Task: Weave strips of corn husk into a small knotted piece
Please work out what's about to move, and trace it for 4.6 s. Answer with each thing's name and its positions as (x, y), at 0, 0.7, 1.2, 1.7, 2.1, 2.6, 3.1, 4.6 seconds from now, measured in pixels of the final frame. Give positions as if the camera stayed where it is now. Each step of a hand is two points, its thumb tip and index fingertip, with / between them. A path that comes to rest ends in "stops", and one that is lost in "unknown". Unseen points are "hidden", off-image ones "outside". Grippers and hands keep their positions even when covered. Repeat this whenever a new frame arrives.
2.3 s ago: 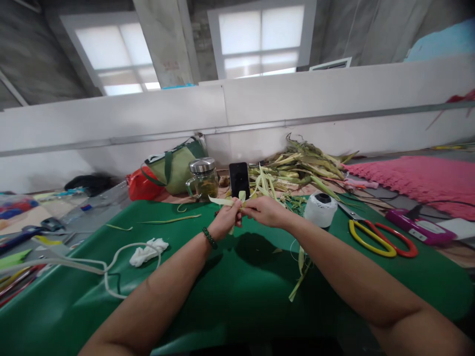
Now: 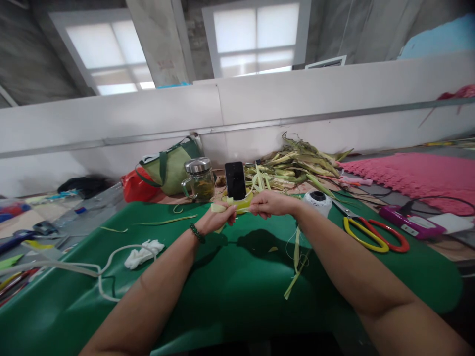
knotted piece of pale corn husk strips: (235, 207) (229, 198) (235, 201) (237, 207) (237, 207) (234, 204) (240, 206) (233, 204)
left hand: (242, 204)/(235, 217) (239, 198)/(239, 192) (239, 210)/(243, 198) (247, 211)/(244, 217) (244, 211)/(239, 221) (244, 212)/(240, 211) (245, 209)/(240, 225) (240, 201)/(231, 213)
right hand: (248, 211)/(258, 217) (238, 202)/(242, 204) (239, 203)/(242, 205) (241, 212)/(245, 209) (253, 212)/(249, 210) (249, 211)/(246, 209) (241, 218)/(243, 224) (234, 210)/(241, 215)

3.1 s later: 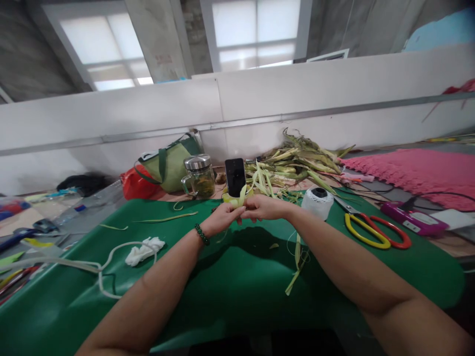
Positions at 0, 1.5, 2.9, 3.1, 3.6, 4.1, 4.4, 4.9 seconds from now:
left hand: (246, 206)/(240, 222) (240, 198)/(231, 210) (237, 201)/(232, 211) (238, 203)/(231, 214) (239, 200)/(240, 214) (239, 209)/(235, 215) (246, 207)/(235, 216) (243, 209)/(239, 216)
right hand: (242, 215)/(243, 221) (235, 207)/(241, 212) (233, 208)/(244, 220) (237, 210)/(253, 220) (241, 211)/(253, 227) (242, 215)/(255, 231) (242, 218)/(257, 232) (237, 211)/(241, 202)

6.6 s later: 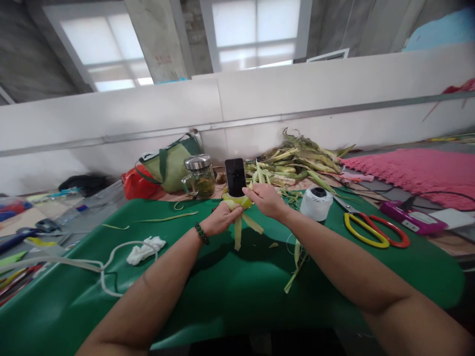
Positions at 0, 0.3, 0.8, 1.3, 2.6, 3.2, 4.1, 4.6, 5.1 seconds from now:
knotted piece of pale corn husk strips: (240, 212) (241, 211) (245, 213) (244, 211) (233, 199) (228, 197) stops
left hand: (246, 207)/(235, 217) (248, 209)/(237, 219) (250, 210)/(240, 223) (252, 209)/(240, 225) (240, 196)/(236, 206) (237, 194)/(229, 204) (237, 199)/(229, 209) stops
right hand: (243, 188)/(254, 201) (245, 186)/(258, 199) (239, 192)/(256, 202) (236, 198)/(257, 207) (245, 185)/(245, 201) (229, 214)/(241, 226) (228, 220)/(240, 235) (231, 216)/(241, 230) (230, 218)/(241, 231)

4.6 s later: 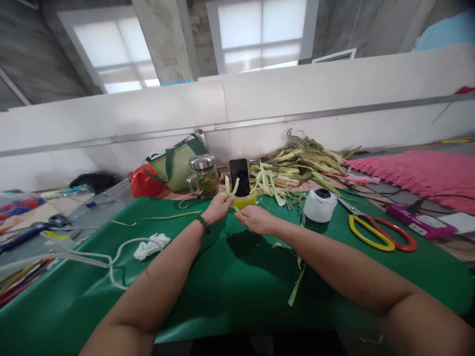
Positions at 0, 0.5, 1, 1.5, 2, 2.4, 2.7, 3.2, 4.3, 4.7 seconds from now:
knotted piece of pale corn husk strips: (231, 197) (232, 199) (238, 205) (236, 205) (238, 206) (244, 213) (246, 212) (246, 207) (244, 207) (242, 206)
left hand: (237, 197)/(230, 207) (239, 200)/(232, 207) (244, 207)/(240, 213) (244, 208)/(239, 216) (245, 210)/(238, 218) (249, 212)/(244, 223) (252, 214)/(244, 223) (250, 205)/(244, 217) (250, 210)/(241, 220) (249, 211)/(239, 223)
right hand: (235, 215)/(245, 229) (234, 217)/(244, 230) (240, 198)/(241, 197) (245, 198)/(256, 205) (244, 206)/(251, 204) (244, 196)/(254, 206) (246, 193)/(257, 205) (244, 197)/(256, 208) (246, 213)/(258, 218) (250, 213)/(262, 217)

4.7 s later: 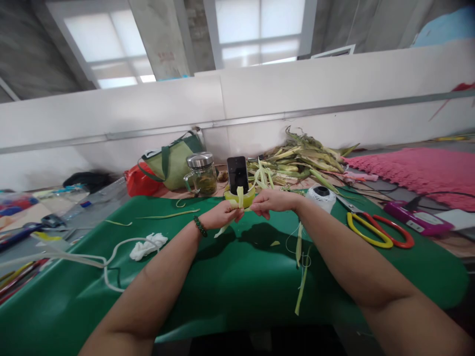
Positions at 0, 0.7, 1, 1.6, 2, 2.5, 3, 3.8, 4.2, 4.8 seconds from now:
knotted piece of pale corn husk strips: (240, 205) (240, 207) (242, 203) (241, 205) (240, 201) (245, 195) (246, 196) (240, 196) (242, 198) (242, 201)
left hand: (247, 209)/(237, 221) (246, 210)/(238, 223) (245, 207)/(241, 221) (250, 212)/(246, 219) (243, 204)/(242, 203) (246, 202)/(246, 200) (248, 202)/(248, 201) (244, 201)/(244, 200) (240, 202)/(240, 209) (251, 211)/(247, 222)
right hand: (248, 211)/(261, 216) (241, 212)/(248, 209) (242, 197)/(255, 207) (237, 202)/(247, 203) (239, 198)/(250, 201) (243, 194)/(253, 196) (242, 194)/(247, 198) (242, 194)/(243, 197) (253, 178)/(256, 184) (237, 200)/(239, 197)

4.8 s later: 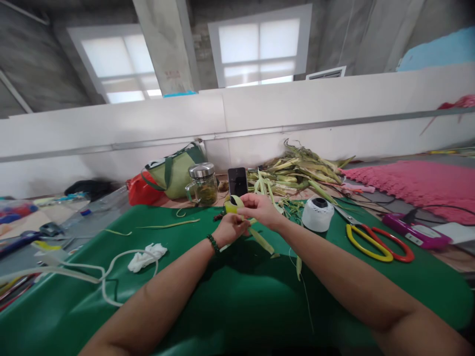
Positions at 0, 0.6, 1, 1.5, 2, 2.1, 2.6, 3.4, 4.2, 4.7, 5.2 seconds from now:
knotted piece of pale corn husk strips: (242, 212) (238, 210) (237, 210) (239, 210) (237, 211) (236, 211) (233, 206) (234, 201) (234, 199) (237, 202) (234, 206)
left hand: (251, 221)/(247, 233) (242, 207)/(244, 214) (244, 214)/(246, 213) (246, 205)/(245, 217) (245, 205)/(245, 215) (244, 204)/(243, 212) (241, 204)/(238, 210) (242, 204)/(243, 208) (241, 203)/(243, 206) (244, 203)/(246, 210) (244, 206)/(240, 212)
right hand: (238, 211)/(239, 207) (240, 208)/(242, 213) (242, 211)/(242, 212) (243, 211)/(244, 213) (242, 215)/(244, 210) (242, 214)/(244, 211) (236, 214)/(235, 218) (240, 209)/(243, 209) (243, 203)/(248, 208) (243, 200)/(248, 206) (236, 214)/(239, 218)

